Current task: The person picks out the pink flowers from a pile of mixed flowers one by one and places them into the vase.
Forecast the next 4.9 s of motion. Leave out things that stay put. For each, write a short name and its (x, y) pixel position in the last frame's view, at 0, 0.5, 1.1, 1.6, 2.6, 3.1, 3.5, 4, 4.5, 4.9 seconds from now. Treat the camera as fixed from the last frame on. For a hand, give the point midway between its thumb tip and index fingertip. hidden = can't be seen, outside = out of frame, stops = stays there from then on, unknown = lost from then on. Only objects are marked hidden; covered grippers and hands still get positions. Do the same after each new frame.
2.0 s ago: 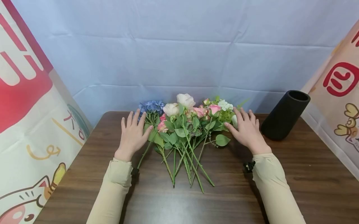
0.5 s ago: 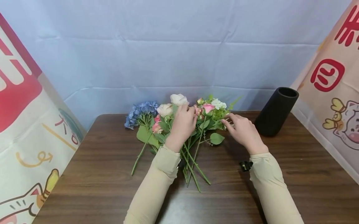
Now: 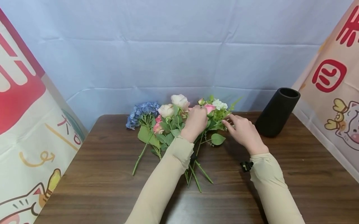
pink rose with a single bloom: (210, 110) (210, 110) (211, 110) (209, 99) (186, 84) (174, 86) (167, 91) (168, 93) (172, 93) (183, 83)
left hand: (210, 116) (210, 120) (209, 121) (207, 113) (191, 99) (185, 99) (183, 99) (184, 100) (181, 102) (165, 104)
right hand: (227, 121) (227, 120) (226, 119) (222, 112) (209, 108) (200, 110) (198, 112) (198, 114) (206, 109) (217, 99)

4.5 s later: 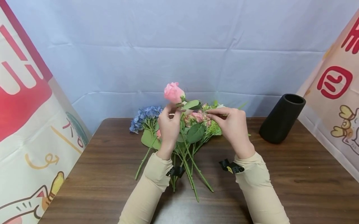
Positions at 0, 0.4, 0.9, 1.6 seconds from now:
pink rose with a single bloom: (177, 96) (188, 87) (205, 69) (232, 48)
left hand: (185, 106) (170, 108) (153, 113) (137, 122)
right hand: (211, 113) (222, 103) (237, 87) (262, 68)

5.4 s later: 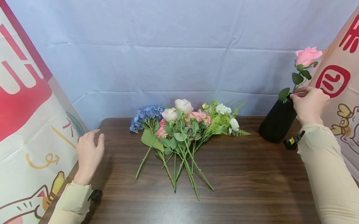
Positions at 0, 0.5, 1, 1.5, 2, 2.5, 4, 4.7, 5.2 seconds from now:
pink rose with a single bloom: (306, 61) (312, 62) (313, 61) (319, 63) (317, 63) (316, 63) (310, 64) stops
left hand: (106, 132) (107, 131) (111, 128) (118, 124) (124, 121) (131, 118) (145, 113) (160, 120) (169, 126)
right hand: (296, 91) (300, 91) (301, 86) (303, 86) (304, 83) (305, 82) (311, 87) (301, 68) (275, 75)

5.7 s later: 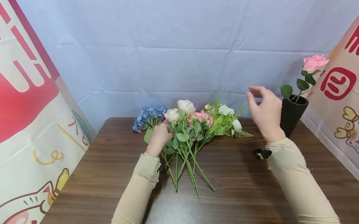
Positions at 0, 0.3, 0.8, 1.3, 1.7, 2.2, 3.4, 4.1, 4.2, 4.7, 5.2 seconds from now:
coral-pink flower stem with two blooms and a bud: (167, 124) (166, 124) (166, 124) (167, 124) (167, 121) (169, 117) (168, 111) (169, 113) (170, 111) (161, 97) (154, 95)
left hand: (170, 134) (172, 136) (171, 136) (174, 133) (174, 127) (176, 123) (172, 115) (167, 114) (167, 111) (162, 98) (150, 101)
right hand: (253, 89) (241, 96) (229, 105) (227, 108) (229, 108) (229, 108) (227, 109) (224, 110) (223, 110) (222, 111) (220, 113)

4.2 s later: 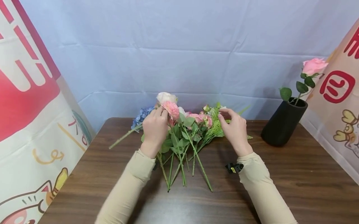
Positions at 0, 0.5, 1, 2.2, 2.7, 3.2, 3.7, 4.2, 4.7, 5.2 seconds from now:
coral-pink flower stem with two blooms and a bud: (170, 111) (161, 98) (154, 96) (166, 90) (165, 86) (174, 86) (184, 90) (191, 92) (195, 93) (198, 90)
left hand: (168, 112) (163, 98) (151, 101) (151, 97) (150, 93) (162, 93) (173, 98) (180, 100) (184, 100) (184, 102)
right hand: (223, 112) (222, 112) (220, 114) (210, 112) (201, 111) (195, 111) (192, 113) (193, 113) (195, 113) (199, 111)

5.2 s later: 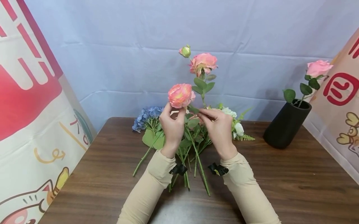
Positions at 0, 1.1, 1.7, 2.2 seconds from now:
coral-pink flower stem with two blooms and a bud: (202, 90) (239, 74) (261, 62) (275, 50)
left hand: (187, 102) (160, 113) (150, 117) (142, 121)
right hand: (202, 112) (242, 95) (261, 84) (273, 74)

